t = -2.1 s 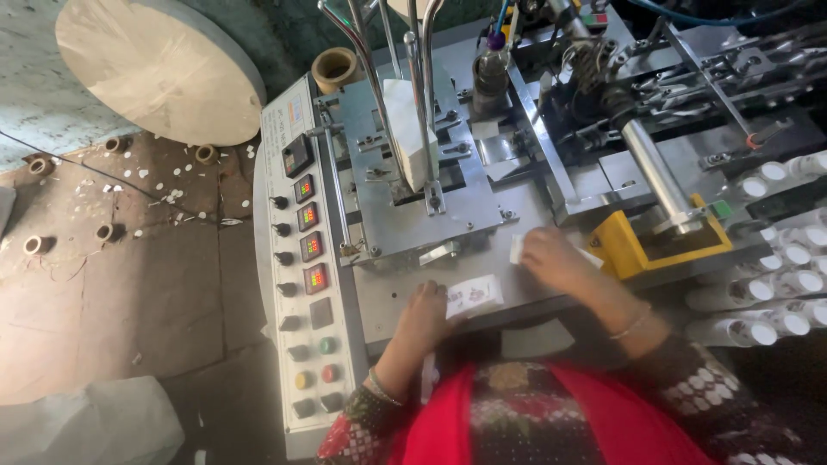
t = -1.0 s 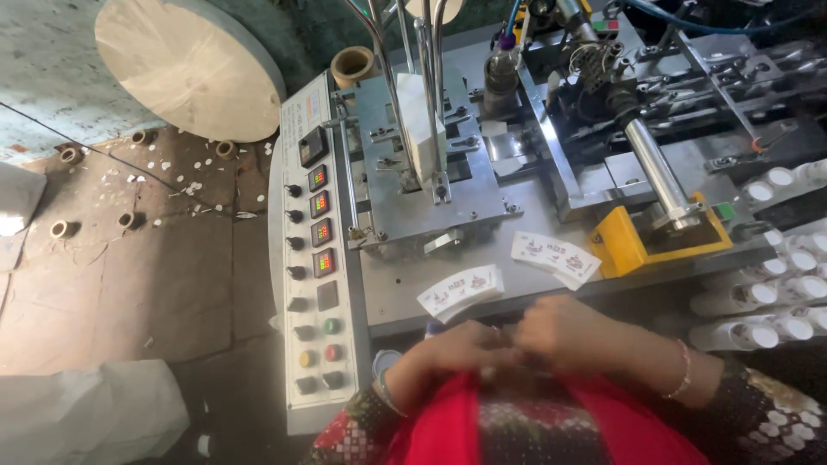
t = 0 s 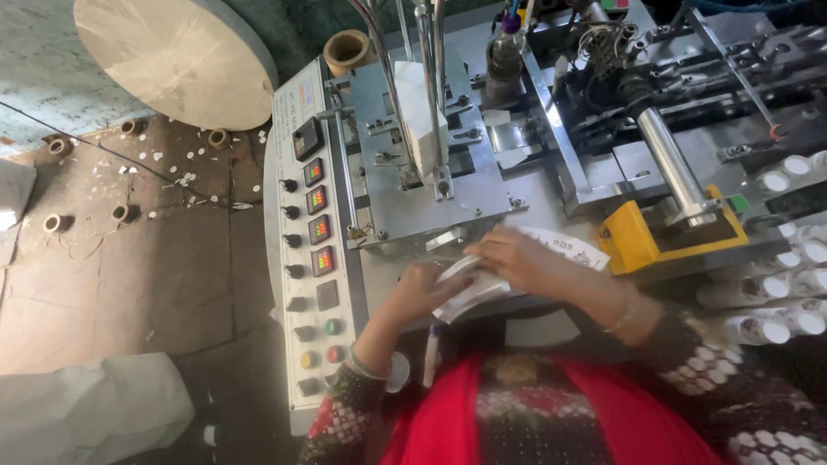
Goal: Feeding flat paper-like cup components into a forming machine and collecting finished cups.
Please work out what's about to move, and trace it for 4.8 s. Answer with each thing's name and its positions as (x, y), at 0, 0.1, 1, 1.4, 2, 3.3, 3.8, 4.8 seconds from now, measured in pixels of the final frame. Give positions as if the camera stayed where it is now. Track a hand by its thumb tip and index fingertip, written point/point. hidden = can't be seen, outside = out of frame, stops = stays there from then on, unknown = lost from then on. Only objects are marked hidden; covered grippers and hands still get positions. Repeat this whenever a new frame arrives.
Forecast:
stack of printed paper cup blanks: (470, 297) (468, 291) (479, 265) (458, 269) (458, 269) (458, 269) (468, 289) (488, 257)
thin stack of printed paper cup blanks: (566, 249) (566, 249) (548, 263) (567, 266) (572, 258) (533, 337) (460, 269) hidden
left hand: (467, 282)/(465, 283) (472, 289)/(452, 278) (470, 291)/(455, 265) (540, 275)/(531, 261) (536, 270)/(536, 254) (531, 338)/(526, 320) (462, 278)/(460, 277) (463, 273)/(464, 248)
right hand: (484, 271)/(467, 254) (476, 273)/(469, 256) (548, 293)/(542, 273) (561, 291)/(554, 286) (570, 260)/(565, 247) (511, 317)/(538, 311) (474, 269)/(472, 254) (503, 259)/(491, 239)

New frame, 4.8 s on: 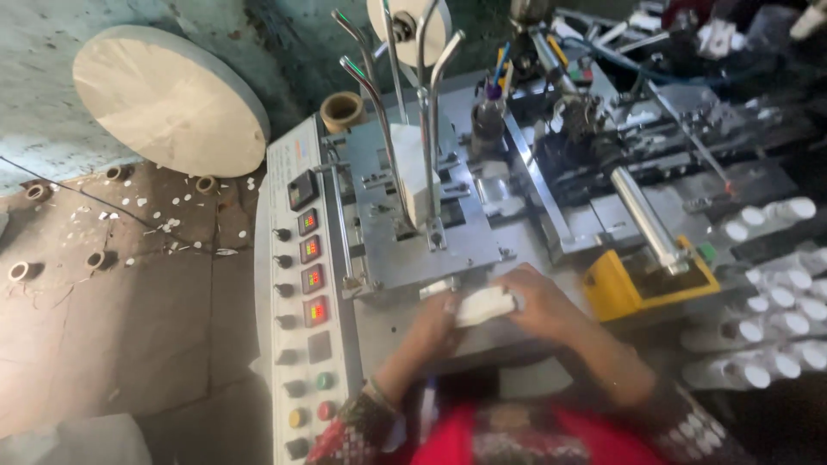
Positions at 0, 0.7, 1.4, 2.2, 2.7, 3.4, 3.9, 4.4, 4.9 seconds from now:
stack of printed paper cup blanks: (485, 306) (490, 323) (469, 291) (378, 23) hidden hidden hidden hidden hidden
thick stack of printed paper cup blanks: (535, 380) (535, 380) (535, 380) (535, 380) (535, 380) (535, 380) (536, 391) (534, 399) (537, 404)
left hand: (462, 323)/(462, 298) (461, 325)/(473, 301) (467, 277)/(440, 232) (380, 312)/(380, 307) (419, 214)/(406, 224) (518, 334)/(506, 335) (530, 396)/(509, 393) (529, 403)/(504, 411) (528, 408)/(502, 405)
right hand: (501, 309)/(488, 290) (508, 335)/(493, 304) (475, 302)/(463, 293) (383, 60)/(383, 53) (519, 299)/(525, 294) (605, 397)/(604, 391) (553, 392)/(555, 371) (552, 398)/(553, 378) (560, 410)/(559, 391)

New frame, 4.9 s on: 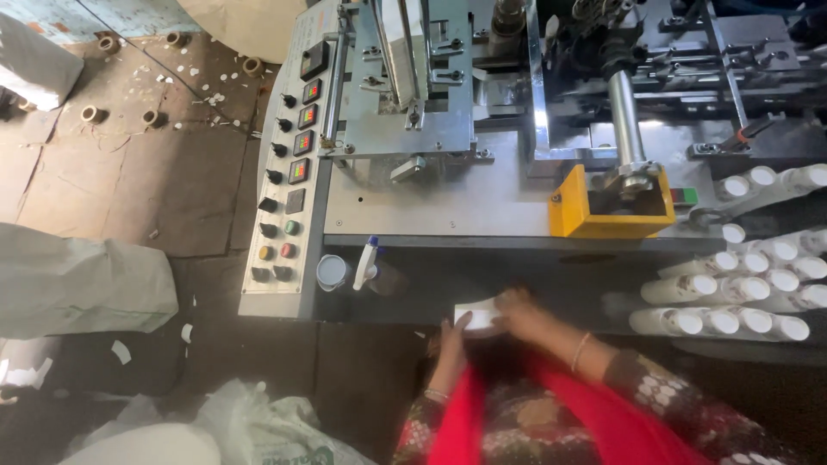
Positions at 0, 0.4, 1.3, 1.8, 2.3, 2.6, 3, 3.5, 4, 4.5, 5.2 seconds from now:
thick stack of printed paper cup blanks: (479, 316) (481, 309) (443, 296) (348, 317) (363, 299) (360, 302) (318, 313) (330, 303) (424, 328) (444, 335) (346, 336)
spray bottle with white and blue nozzle: (370, 266) (370, 266) (370, 266) (370, 266) (370, 266) (350, 254) (388, 276) (440, 343) (505, 328) (535, 352) (411, 294)
left hand: (468, 315)/(452, 313) (459, 304)/(473, 303) (418, 304)/(441, 277) (330, 315)/(342, 298) (343, 293)/(353, 275) (347, 301)/(353, 282) (284, 317)/(306, 290) (289, 308)/(311, 275) (406, 314)/(418, 294) (431, 325)/(445, 302) (333, 328)/(344, 310)
right hand: (496, 324)/(501, 310) (498, 321)/(477, 298) (436, 315)/(436, 256) (395, 293)/(395, 263) (387, 274)/(369, 250) (376, 283)/(360, 247) (382, 283)/(371, 264) (432, 339)/(423, 327) (496, 329)/(487, 313) (524, 341)/(515, 335) (410, 302)/(407, 289)

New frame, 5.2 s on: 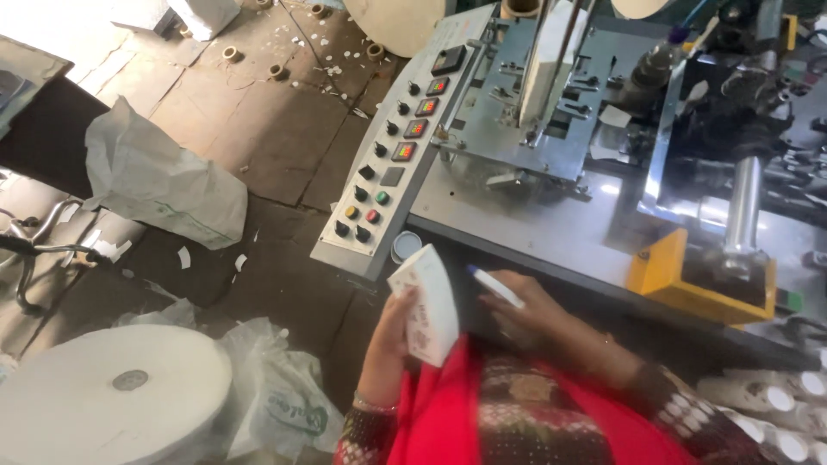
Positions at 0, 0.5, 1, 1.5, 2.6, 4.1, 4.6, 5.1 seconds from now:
thick stack of printed paper cup blanks: (426, 305) (381, 217) (497, 216) (563, 190) (595, 149) stops
stack of printed paper cup blanks: hidden hidden hidden hidden (538, 218) (498, 214) (501, 229) (500, 200)
spray bottle with white and blue nozzle: (498, 289) (440, 253) (454, 198) stops
left hand: (416, 294)/(427, 283) (372, 240)/(389, 238) (503, 238)/(517, 232) (544, 211)/(554, 211) (523, 236)/(530, 245) (492, 237)/(496, 238) (489, 223)/(492, 216) (513, 234)/(515, 237)
right hand: (487, 298)/(486, 287) (460, 260)/(455, 249) (504, 184)/(494, 153) (560, 233)/(576, 201) (560, 240)/(560, 220) (499, 223)/(518, 217) (572, 239)/(580, 221) (544, 227)/(547, 222)

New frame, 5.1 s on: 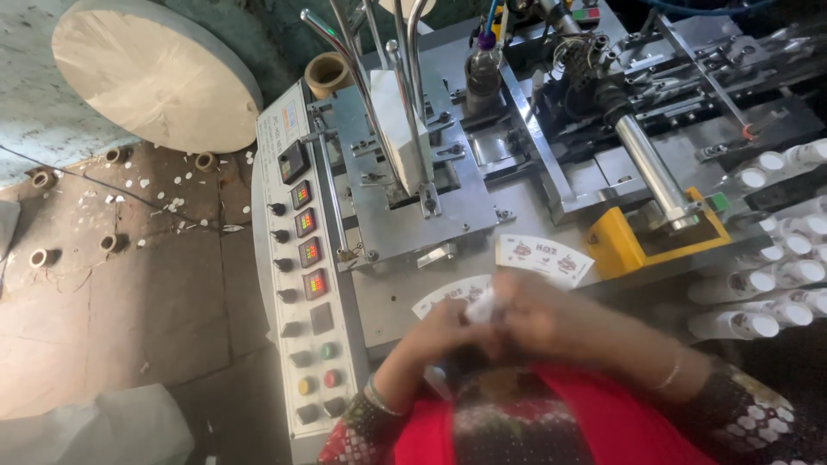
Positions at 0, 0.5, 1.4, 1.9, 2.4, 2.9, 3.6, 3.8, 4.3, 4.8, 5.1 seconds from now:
stack of printed paper cup blanks: (448, 296) (448, 296) (462, 299) (469, 301) (473, 295) (452, 299) (452, 299) (452, 299) (453, 309) (471, 292) (454, 294)
left hand: (486, 322)/(486, 318) (501, 368)/(496, 362) (458, 320)/(460, 311) (462, 321)/(444, 293) (456, 308)/(447, 295) (492, 338)/(506, 311) (498, 349)/(491, 325) (480, 342)/(481, 327) (458, 306)/(450, 292) (457, 304)/(440, 281) (473, 309)/(478, 296)
right hand: (514, 308)/(512, 299) (519, 354)/(523, 349) (460, 306)/(474, 292) (487, 291)/(485, 283) (541, 276)/(540, 257) (514, 330)/(506, 321) (477, 336)/(489, 318) (463, 317)/(484, 315) (457, 295)/(448, 279) (535, 271)/(527, 250) (533, 288)/(534, 272)

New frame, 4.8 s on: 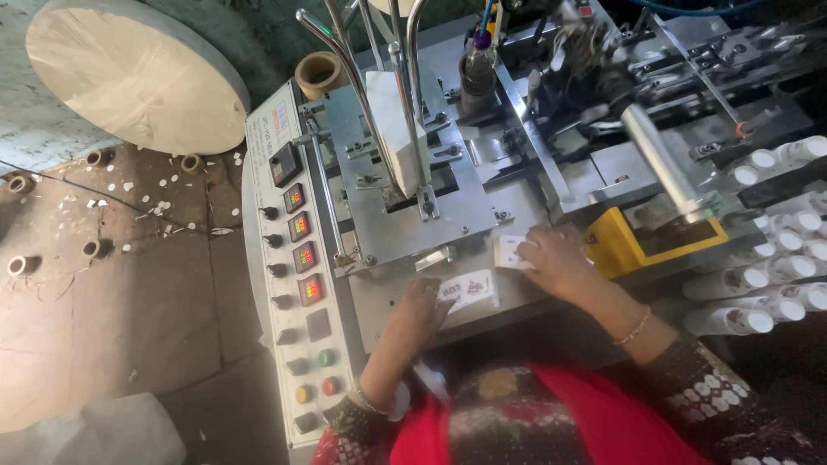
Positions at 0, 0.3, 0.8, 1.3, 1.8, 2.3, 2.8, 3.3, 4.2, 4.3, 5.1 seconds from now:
stack of printed paper cup blanks: (467, 292) (450, 295) (450, 295) (450, 295) (458, 297) (465, 299) (466, 288) (443, 298) (443, 298) (443, 298) (460, 309)
left hand: (453, 305)/(435, 282) (470, 308)/(474, 295) (493, 343)/(499, 315) (502, 342)/(490, 311) (456, 310)/(457, 304) (464, 317)/(440, 292) (455, 302)/(453, 298) (492, 340)/(496, 320) (475, 332)/(473, 319) (463, 318)/(462, 305) (462, 334)/(455, 291)
right hand: (530, 269)/(522, 248) (529, 287)/(529, 270) (518, 334)/(510, 327) (489, 340)/(481, 319) (456, 303)/(470, 289) (485, 285)/(483, 276) (538, 268)/(537, 251) (516, 333)/(503, 314) (461, 307)/(478, 303) (455, 300)/(475, 297) (474, 333)/(466, 290)

